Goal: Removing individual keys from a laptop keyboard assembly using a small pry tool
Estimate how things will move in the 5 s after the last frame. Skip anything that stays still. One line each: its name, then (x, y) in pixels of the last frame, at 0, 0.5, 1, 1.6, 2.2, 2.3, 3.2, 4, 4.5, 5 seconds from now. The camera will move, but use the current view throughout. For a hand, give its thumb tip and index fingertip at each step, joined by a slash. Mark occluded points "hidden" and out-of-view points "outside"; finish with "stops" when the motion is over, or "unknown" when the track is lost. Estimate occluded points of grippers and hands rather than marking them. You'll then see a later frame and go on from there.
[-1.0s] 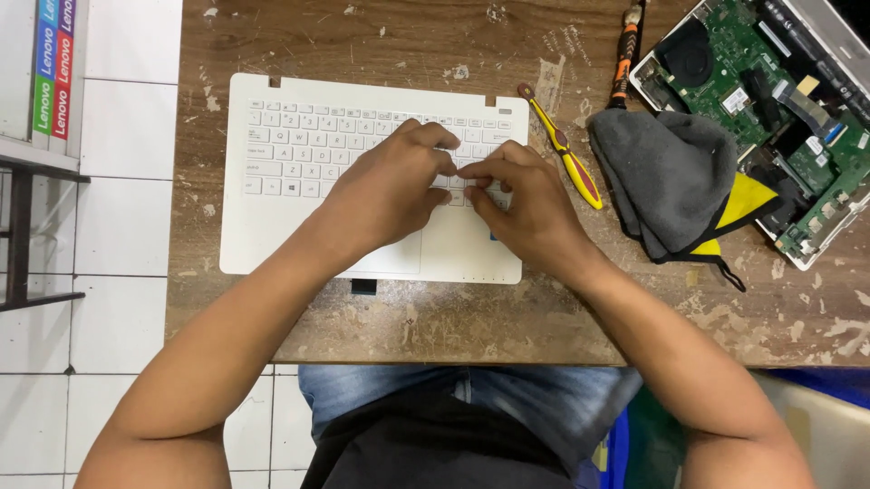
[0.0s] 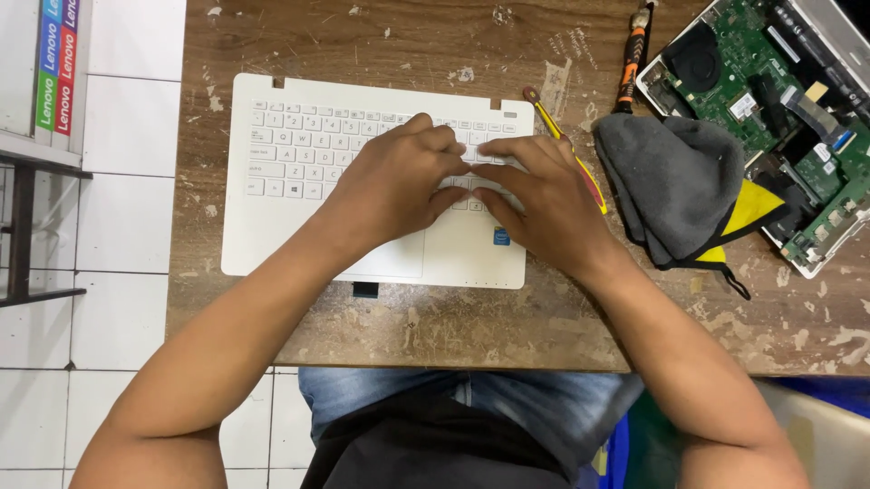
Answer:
left hand: (457, 198)/(462, 174) (459, 194)/(460, 178) (459, 195)/(460, 178) (464, 192)/(463, 179) (452, 186)/(464, 175) (450, 184)/(462, 177) (446, 194)/(453, 183) stops
right hand: (483, 189)/(476, 175) (483, 189)/(476, 179) (485, 188)/(480, 179) (484, 190)/(481, 179) (480, 190)/(484, 180) (479, 190)/(483, 180) (471, 192)/(467, 182) (473, 189)/(476, 186) (475, 193)/(491, 200) (471, 192)/(496, 201)

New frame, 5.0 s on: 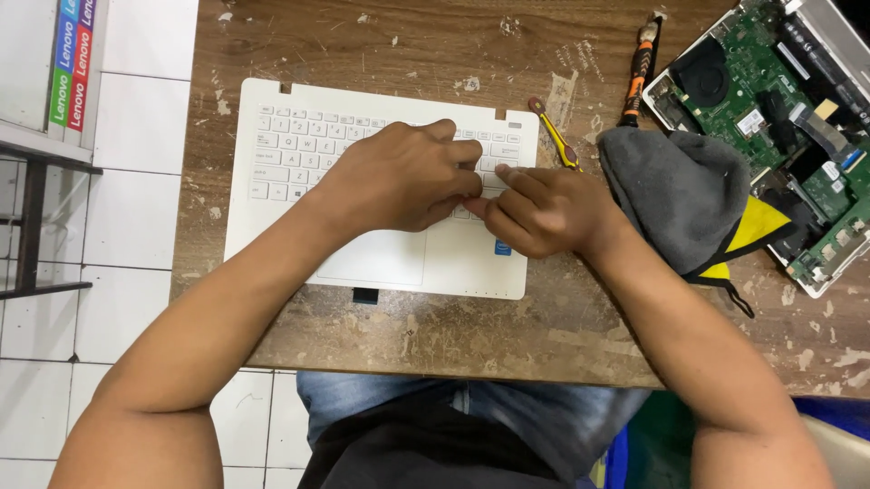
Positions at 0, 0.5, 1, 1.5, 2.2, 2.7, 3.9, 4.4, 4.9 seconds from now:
small white keycap: hidden hidden hidden hidden hidden (518, 156) (493, 178) (485, 165) (492, 169)
yellow and red toothbrush: (567, 153) (567, 153) (567, 153) (567, 153) (567, 153) (567, 153) (567, 153) (567, 152) (538, 171)
left hand: (453, 199)/(458, 194) (453, 199)/(457, 189) (452, 190)/(469, 172) (439, 206)/(454, 170) (440, 211)/(451, 171) (453, 212)/(454, 199) (492, 196)/(505, 171) (485, 183)/(492, 155) (486, 186)/(495, 160)
right hand: (472, 200)/(497, 210) (485, 188)/(502, 200) (476, 182)/(503, 180) (474, 188)/(472, 184) (469, 180)/(473, 177) (525, 147)/(524, 155) (499, 176)/(495, 180) (563, 153)/(568, 138) (501, 177)/(497, 178)

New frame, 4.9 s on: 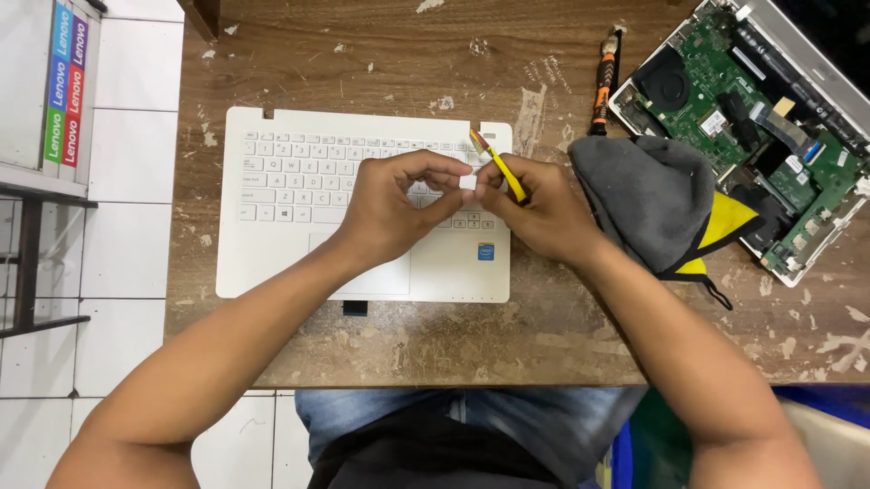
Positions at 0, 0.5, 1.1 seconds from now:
left hand: (463, 198)/(469, 173) (464, 200)/(469, 181) (467, 198)/(466, 196)

